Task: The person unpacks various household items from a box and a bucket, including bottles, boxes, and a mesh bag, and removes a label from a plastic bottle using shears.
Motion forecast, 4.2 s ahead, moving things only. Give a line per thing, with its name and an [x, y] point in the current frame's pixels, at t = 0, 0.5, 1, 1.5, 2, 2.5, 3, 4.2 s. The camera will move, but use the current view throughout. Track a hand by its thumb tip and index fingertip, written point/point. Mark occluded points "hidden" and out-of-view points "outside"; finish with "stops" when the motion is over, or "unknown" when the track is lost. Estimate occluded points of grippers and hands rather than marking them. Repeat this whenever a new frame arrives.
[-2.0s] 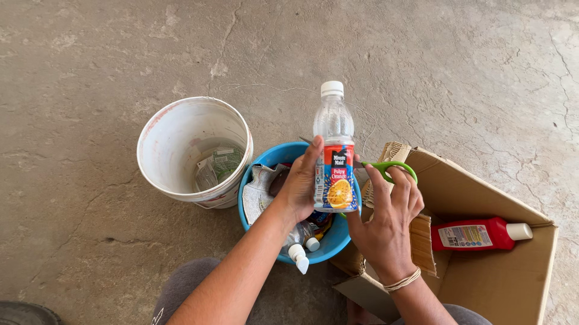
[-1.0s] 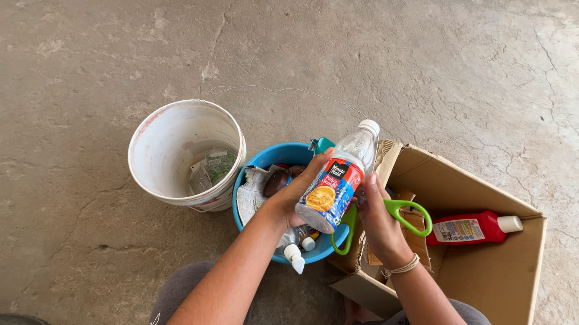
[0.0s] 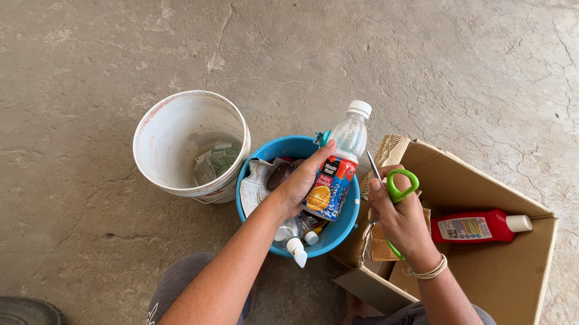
clear Minute Maid plastic bottle: [338, 162] [348, 175] [347, 170] [338, 163] [353, 180] [343, 152] [344, 156] [327, 141]
green-handled scissors: [391, 194] [385, 186] [382, 177] [379, 177] [377, 181] [404, 178] [393, 184] [367, 204]
left hand: [331, 142]/[353, 170] [340, 156]/[356, 174] [344, 175]/[348, 170] [339, 187]/[341, 161] [346, 195]/[345, 163] [326, 181]/[347, 151] [327, 182]/[345, 147] [334, 145]/[318, 130]
right hand: [374, 184]/[374, 184] [374, 189]/[379, 188] [373, 182]/[383, 177] [371, 183]/[382, 178] [369, 183]/[381, 179] [393, 180]/[399, 177] [384, 184]/[393, 185] [355, 206]/[361, 200]

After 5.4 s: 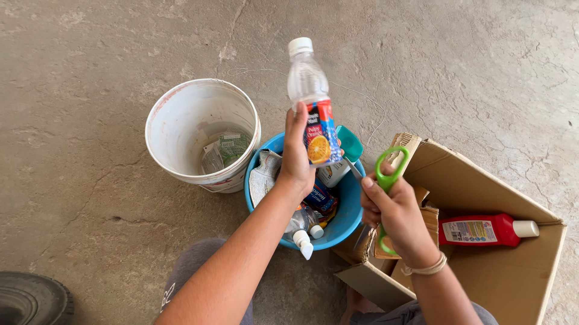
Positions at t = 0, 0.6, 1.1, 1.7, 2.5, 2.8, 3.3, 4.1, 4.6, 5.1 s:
clear Minute Maid plastic bottle: [313, 105] [328, 146] [339, 151] [345, 148] [342, 156] [340, 154] [356, 135] [357, 124] [367, 128] [340, 114]
green-handled scissors: [380, 190] [372, 193] [368, 197] [356, 195] [359, 187] [359, 188] [401, 194] [395, 223] [391, 200] [401, 197]
left hand: [301, 108]/[317, 107] [313, 128]/[338, 140] [326, 131]/[352, 146] [332, 129]/[357, 151] [329, 137]/[353, 155] [326, 142]/[342, 153] [334, 129]/[366, 149] [336, 123]/[361, 123] [353, 147]/[348, 106] [321, 117]/[341, 116]
right hand: [366, 182]/[371, 190] [357, 187]/[365, 184] [359, 193]/[368, 184] [351, 198]/[361, 182] [335, 195]/[362, 188] [334, 195]/[363, 187] [372, 193]/[393, 191] [350, 205]/[358, 192] [360, 193]/[360, 179] [366, 183]/[368, 177]

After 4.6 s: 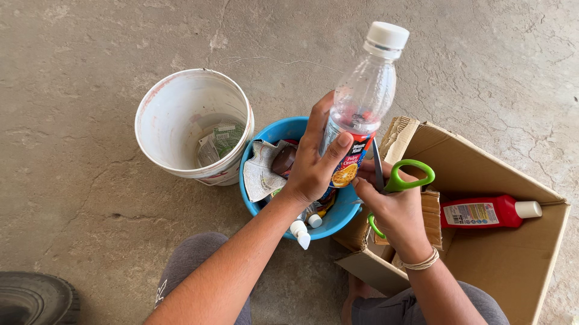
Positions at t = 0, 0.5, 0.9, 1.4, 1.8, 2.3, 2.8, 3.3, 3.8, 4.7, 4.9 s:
clear Minute Maid plastic bottle: [359, 113] [332, 100] [337, 122] [382, 137] [392, 146] [390, 149] [392, 149] [366, 138] [363, 148] [359, 133] [365, 133]
green-handled scissors: [389, 188] [399, 184] [408, 171] [409, 180] [411, 178] [409, 179] [408, 179] [418, 163] [401, 170] [394, 170] [410, 168]
left hand: [345, 134]/[340, 91] [312, 104]/[335, 102] [338, 122]/[343, 122] [380, 169]/[367, 122] [385, 177]/[377, 145] [386, 176]/[373, 150] [386, 175]/[368, 149] [377, 169]/[350, 132] [371, 175]/[345, 143] [362, 171]/[336, 134] [379, 169]/[346, 125]
right hand: [357, 181]/[356, 167] [362, 171]/[365, 164] [378, 157]/[380, 152] [402, 151]/[395, 140] [409, 151]/[393, 134] [406, 153]/[395, 137] [408, 151]/[395, 138] [402, 153]/[411, 152] [379, 160]/[392, 162] [381, 156]/[383, 164] [408, 145]/[409, 151]

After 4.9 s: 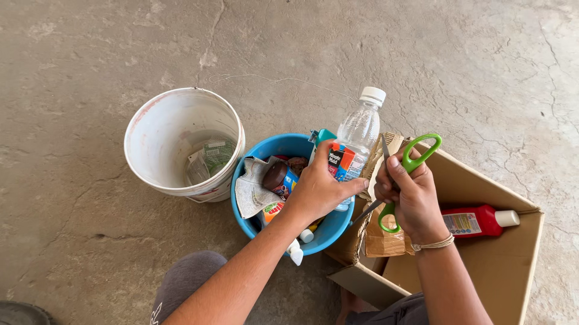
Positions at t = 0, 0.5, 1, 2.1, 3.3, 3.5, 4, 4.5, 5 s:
clear Minute Maid plastic bottle: [355, 148] [351, 136] [356, 156] [355, 148] [352, 161] [351, 162] [355, 163] [353, 162] [328, 152]
green-handled scissors: [396, 181] [398, 183] [385, 175] [400, 179] [392, 191] [388, 187] [394, 188] [380, 197] [406, 191]
left hand: [368, 182]/[337, 141] [377, 188]/[334, 125] [358, 194]/[337, 150] [360, 190]/[336, 143] [349, 198]/[327, 147] [344, 197]/[325, 145] [343, 197]/[331, 148] [345, 194]/[329, 147] [339, 182]/[314, 150]
right hand: [394, 159]/[396, 164] [395, 161]/[395, 165] [369, 173]/[377, 172] [383, 171]/[392, 181] [369, 176]/[382, 194] [366, 177]/[375, 189] [353, 179]/[388, 193] [358, 175]/[376, 201] [399, 155]/[403, 178]

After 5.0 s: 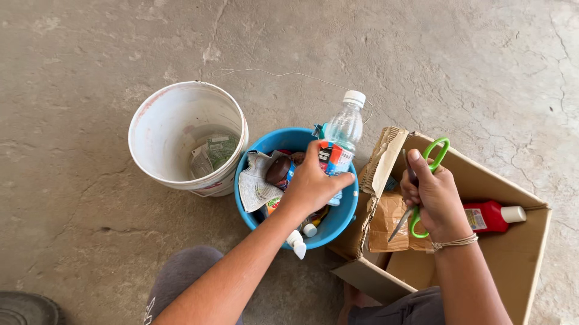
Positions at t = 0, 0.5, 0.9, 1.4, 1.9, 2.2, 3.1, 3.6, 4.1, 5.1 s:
clear Minute Maid plastic bottle: [340, 145] [365, 156] [367, 157] [371, 158] [364, 148] [364, 147] [367, 148] [368, 166] [361, 147] [375, 155]
green-handled scissors: [419, 188] [401, 171] [400, 173] [395, 178] [413, 176] [410, 176] [414, 178] [399, 184] [414, 187] [395, 186]
left hand: [351, 177]/[326, 143] [371, 190]/[347, 151] [369, 198]/[347, 151] [366, 195]/[354, 142] [367, 187]/[345, 138] [367, 172]/[346, 135] [364, 179]/[345, 131] [367, 195]/[355, 148] [362, 168]/[347, 146] [349, 147]/[345, 148]
right hand: [414, 151]/[416, 175] [383, 165]/[389, 170] [373, 170]/[385, 171] [373, 167]/[380, 173] [397, 163]/[403, 175] [400, 164]/[403, 164] [392, 171]/[408, 177] [377, 170]/[381, 184] [392, 169]/[393, 156] [372, 174]/[368, 158]

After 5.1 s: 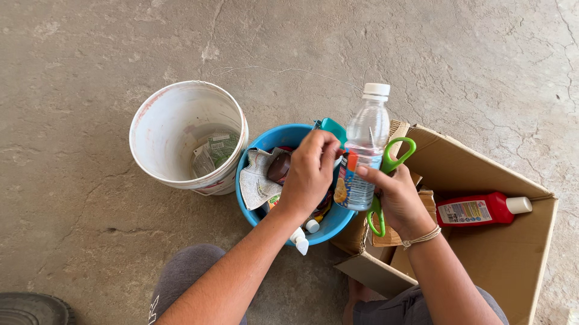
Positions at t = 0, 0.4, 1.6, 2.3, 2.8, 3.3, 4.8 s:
clear Minute Maid plastic bottle: [365, 149] [371, 165] [375, 144] [333, 146] [347, 147] [338, 142] [347, 160]
green-handled scissors: [386, 179] [399, 183] [396, 177] [389, 177] [394, 172] [399, 176] [382, 176]
left hand: [337, 142]/[334, 144] [326, 139]/[325, 142] [188, 130]/[150, 123] [316, 160]/[324, 149] [327, 156]/[345, 153] [324, 154]/[322, 141] [335, 148]/[340, 154]
right hand: [362, 168]/[358, 152] [387, 190]/[354, 167] [389, 157]/[366, 150] [377, 153]/[372, 143] [378, 165]/[382, 162] [375, 167]/[381, 165] [363, 171]/[371, 169]

